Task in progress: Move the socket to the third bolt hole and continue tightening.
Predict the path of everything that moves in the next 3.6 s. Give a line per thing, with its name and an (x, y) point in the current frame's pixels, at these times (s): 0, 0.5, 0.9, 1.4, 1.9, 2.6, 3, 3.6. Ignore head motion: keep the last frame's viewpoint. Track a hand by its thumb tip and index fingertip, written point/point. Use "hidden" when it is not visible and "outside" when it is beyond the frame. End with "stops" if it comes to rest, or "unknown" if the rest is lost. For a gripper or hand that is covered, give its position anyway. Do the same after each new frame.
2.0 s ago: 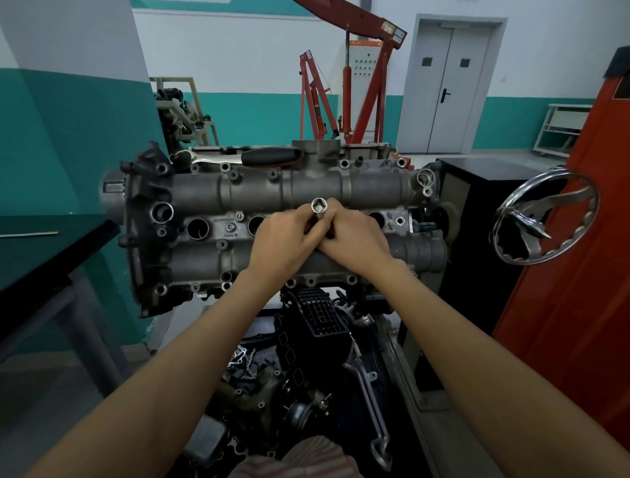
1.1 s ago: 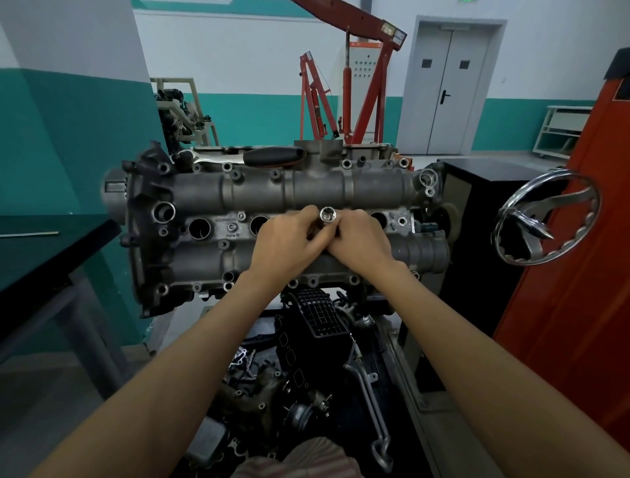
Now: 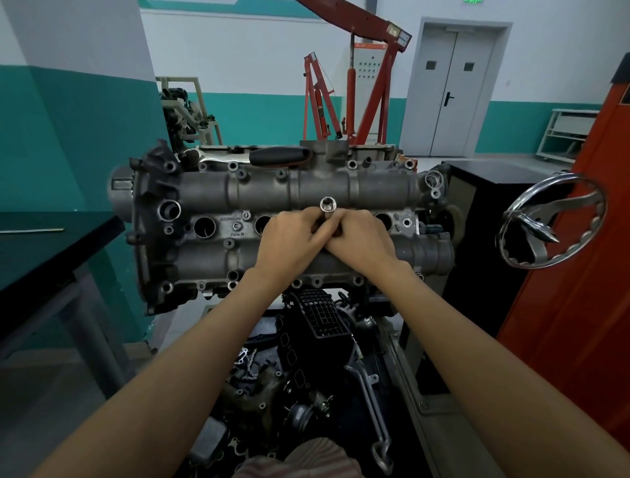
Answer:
left hand: (337, 211)/(314, 235) (337, 217)/(318, 226) (341, 217)/(316, 231) (342, 215)/(313, 236) (336, 213)/(311, 236) (349, 216)/(316, 235) (334, 216)/(325, 203) (322, 228)/(333, 225)
right hand: (321, 228)/(326, 230) (322, 228)/(333, 228) (324, 231)/(332, 236) (327, 229)/(330, 236) (321, 229)/(329, 232) (325, 226)/(326, 231) (332, 220)/(333, 209) (364, 158)/(350, 162)

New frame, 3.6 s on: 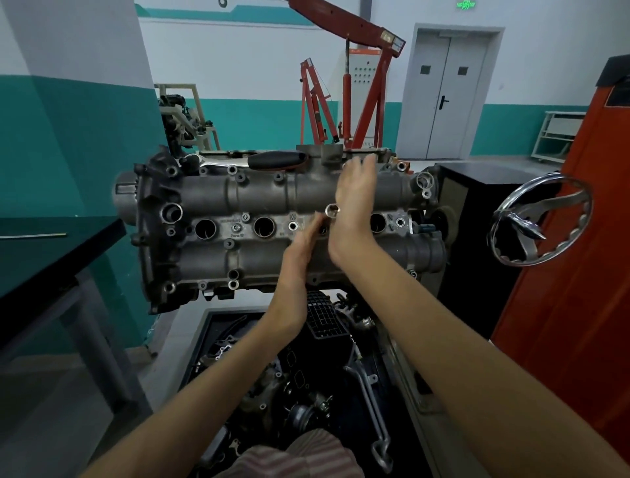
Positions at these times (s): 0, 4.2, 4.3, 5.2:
left hand: (318, 228)/(328, 225) (322, 201)/(344, 194) (313, 235)/(332, 223) (335, 221)/(313, 220)
right hand: (357, 161)/(344, 165) (386, 131)/(361, 154) (402, 134)/(371, 146) (325, 223)/(338, 237)

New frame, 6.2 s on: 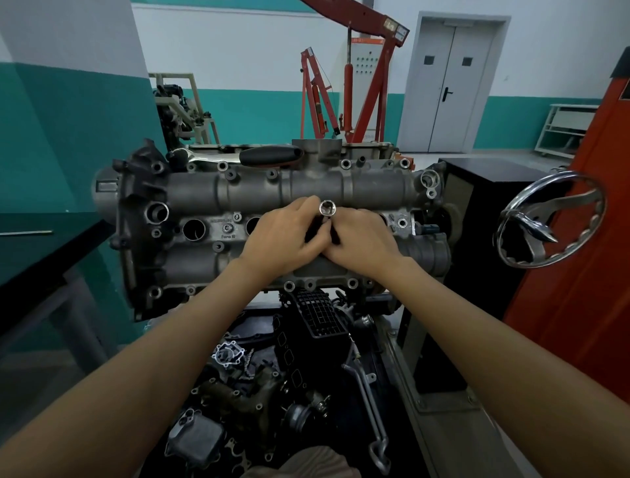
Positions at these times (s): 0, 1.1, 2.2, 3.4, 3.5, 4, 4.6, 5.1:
left hand: (329, 219)/(313, 221) (336, 218)/(310, 231) (338, 217)/(307, 231) (329, 217)/(310, 224) (329, 216)/(309, 226) (328, 214)/(305, 231) (329, 221)/(312, 219) (334, 216)/(313, 225)
right hand: (319, 228)/(326, 229) (317, 226)/(332, 241) (316, 225)/(324, 226) (312, 234)/(335, 226) (311, 236)/(334, 226) (316, 231)/(338, 239) (321, 225)/(333, 228) (314, 229)/(335, 244)

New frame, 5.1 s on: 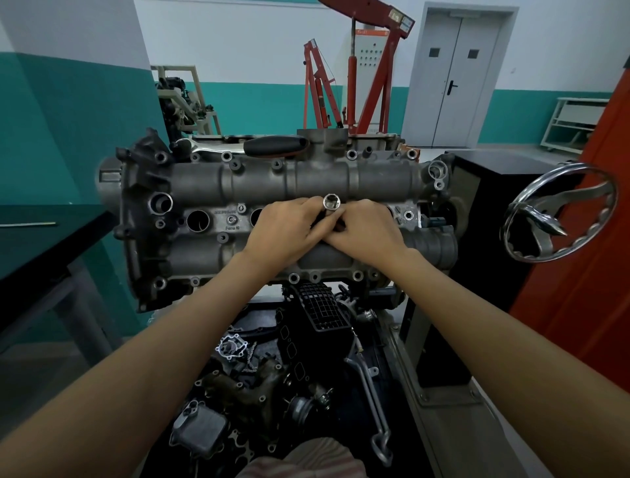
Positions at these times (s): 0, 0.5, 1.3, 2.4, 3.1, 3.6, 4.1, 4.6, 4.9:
left hand: (340, 208)/(318, 217) (337, 208)/(318, 214) (341, 210)/(310, 231) (340, 209)/(310, 229) (341, 211)/(314, 222) (340, 210)/(313, 225) (339, 208)/(308, 230) (335, 207)/(308, 228) (335, 209)/(320, 210)
right hand: (318, 220)/(341, 236) (321, 216)/(330, 215) (321, 219)/(333, 228) (316, 219)/(327, 222) (323, 218)/(334, 221) (323, 219)/(333, 225) (322, 220)/(332, 224) (318, 220)/(331, 225) (321, 217)/(331, 211)

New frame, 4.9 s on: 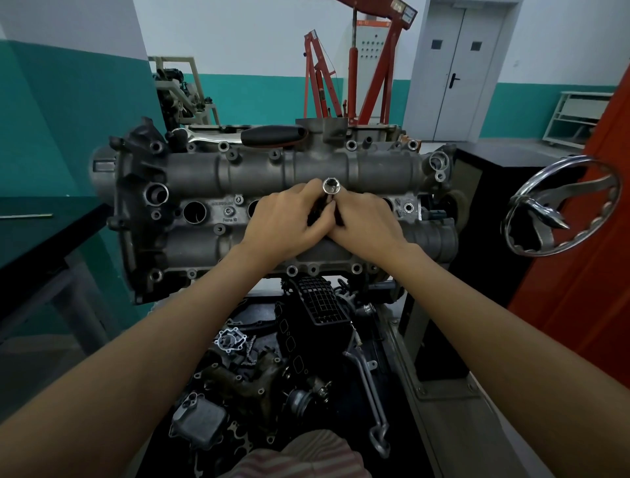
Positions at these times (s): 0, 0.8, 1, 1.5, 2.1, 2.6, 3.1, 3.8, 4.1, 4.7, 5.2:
chrome socket with extension bar: (332, 186) (323, 189) (327, 196) (326, 196) (325, 192) (325, 189) (331, 190) (329, 199) (330, 195) stops
left hand: (333, 200)/(318, 201) (332, 196)/(313, 209) (339, 198)/(314, 215) (340, 200)/(309, 219) (336, 199)/(307, 220) (334, 199)/(312, 210) (336, 200)/(313, 207) (342, 200)/(310, 218) (334, 203)/(312, 210) (337, 202)/(315, 210) (340, 200)/(310, 216)
right hand: (320, 209)/(330, 203) (313, 210)/(323, 199) (318, 210)/(326, 213) (314, 213)/(326, 214) (314, 213)/(326, 211) (314, 210)/(324, 202) (319, 209)/(330, 212) (319, 211)/(332, 220) (320, 209)/(328, 211) stops

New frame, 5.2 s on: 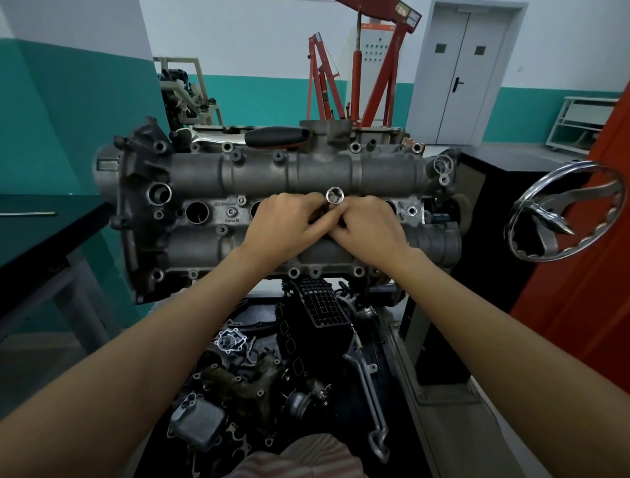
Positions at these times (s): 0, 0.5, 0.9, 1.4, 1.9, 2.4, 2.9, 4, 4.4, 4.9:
right hand: (323, 210)/(332, 213) (321, 212)/(329, 213) (316, 213)/(331, 204) (318, 213)/(336, 203) (319, 209)/(332, 197) (320, 211)/(330, 204) (322, 209)/(331, 210) (320, 211)/(330, 208) (321, 214)/(334, 219) (318, 213)/(332, 214)

